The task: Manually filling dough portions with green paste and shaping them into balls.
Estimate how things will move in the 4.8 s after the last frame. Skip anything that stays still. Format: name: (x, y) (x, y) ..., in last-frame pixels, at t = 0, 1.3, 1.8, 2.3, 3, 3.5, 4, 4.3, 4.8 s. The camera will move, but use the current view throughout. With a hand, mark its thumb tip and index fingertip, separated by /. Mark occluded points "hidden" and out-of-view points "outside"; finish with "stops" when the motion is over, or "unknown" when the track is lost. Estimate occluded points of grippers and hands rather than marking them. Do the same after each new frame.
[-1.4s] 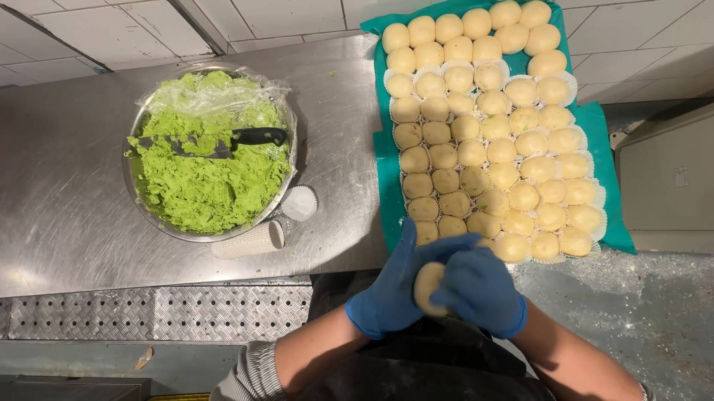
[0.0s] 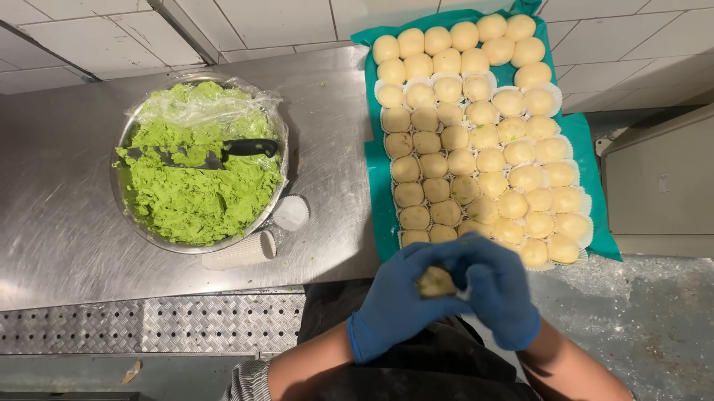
filled dough ball: (436, 283) (411, 293) (428, 282) (435, 276) (392, 261) (395, 268) (380, 303) (359, 305) (369, 273)
left hand: (467, 306)/(448, 241) (391, 253)/(432, 235) (411, 255)/(444, 240) (442, 298)/(432, 235) (382, 235)/(395, 236) (370, 234)/(390, 251) (332, 244)/(409, 204) (293, 247)/(393, 195) (300, 231)/(389, 193)
right hand: (473, 264)/(452, 256) (422, 288)/(428, 280) (426, 303)/(441, 291) (441, 281)/(453, 274) (563, 270)/(510, 252) (533, 276)/(496, 256) (376, 334)/(384, 288) (350, 348)/(341, 311) (358, 292)/(357, 256)

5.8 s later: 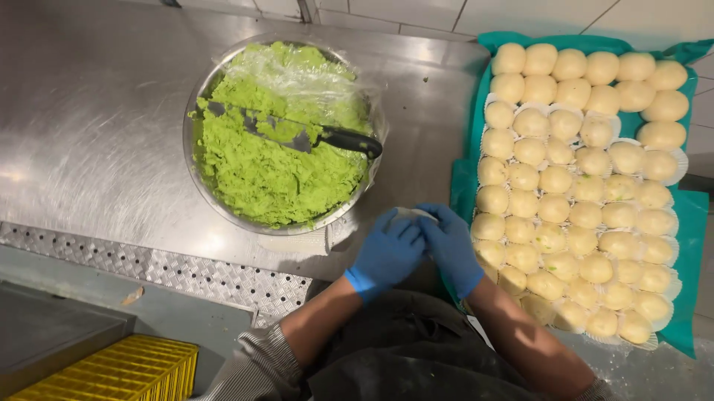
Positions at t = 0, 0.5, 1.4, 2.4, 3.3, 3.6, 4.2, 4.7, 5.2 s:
filled dough ball: (430, 242) (436, 241) (427, 250) (595, 194) (673, 126) stops
white paper liner: (411, 215) (391, 230) (416, 254) (596, 195) (677, 126) stops
plain dough portion: (662, 135) (662, 135) (662, 135) (662, 135) (656, 139) (655, 140) (661, 135) (690, 134) outside
left hand: (424, 252)/(424, 232) (379, 229)/(384, 214) (398, 246)/(422, 239) (483, 269)/(483, 242) (455, 278)/(458, 261) (452, 278)/(456, 264) (449, 283)/(454, 267) (444, 285)/(449, 268) (452, 285)/(457, 270)
right hand: (424, 218)/(421, 209) (426, 222)/(420, 211) (440, 248)/(433, 232) (602, 192)/(601, 178) (650, 130)/(651, 121) (656, 132)/(673, 125) (645, 143)/(674, 129) (694, 132)/(707, 124) outside

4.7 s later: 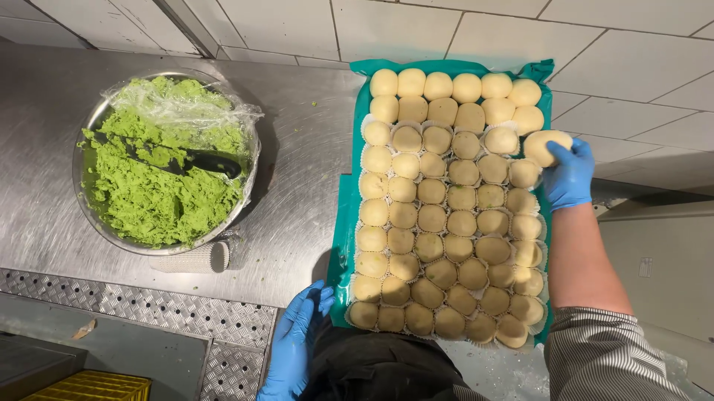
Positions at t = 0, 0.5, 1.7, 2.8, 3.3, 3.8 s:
filled dough ball: (502, 140) (502, 140) (486, 142) (376, 167) stops
white paper liner: (501, 140) (501, 140) (485, 139) (380, 167) stops
plain dough portion: (547, 146) (569, 130) (319, 328) (243, 310) (233, 329) (232, 336)
left hand: (307, 302)/(320, 286) (310, 301)/(325, 286) (279, 293)/(336, 279) (212, 319)/(227, 277) (194, 331)/(207, 303) (207, 335)/(224, 315)
right hand: (544, 144)/(556, 137) (578, 134)/(584, 126) (486, 146)/(489, 134) (252, 308)/(257, 290) (240, 328)/(246, 313) (236, 345)/(244, 331)

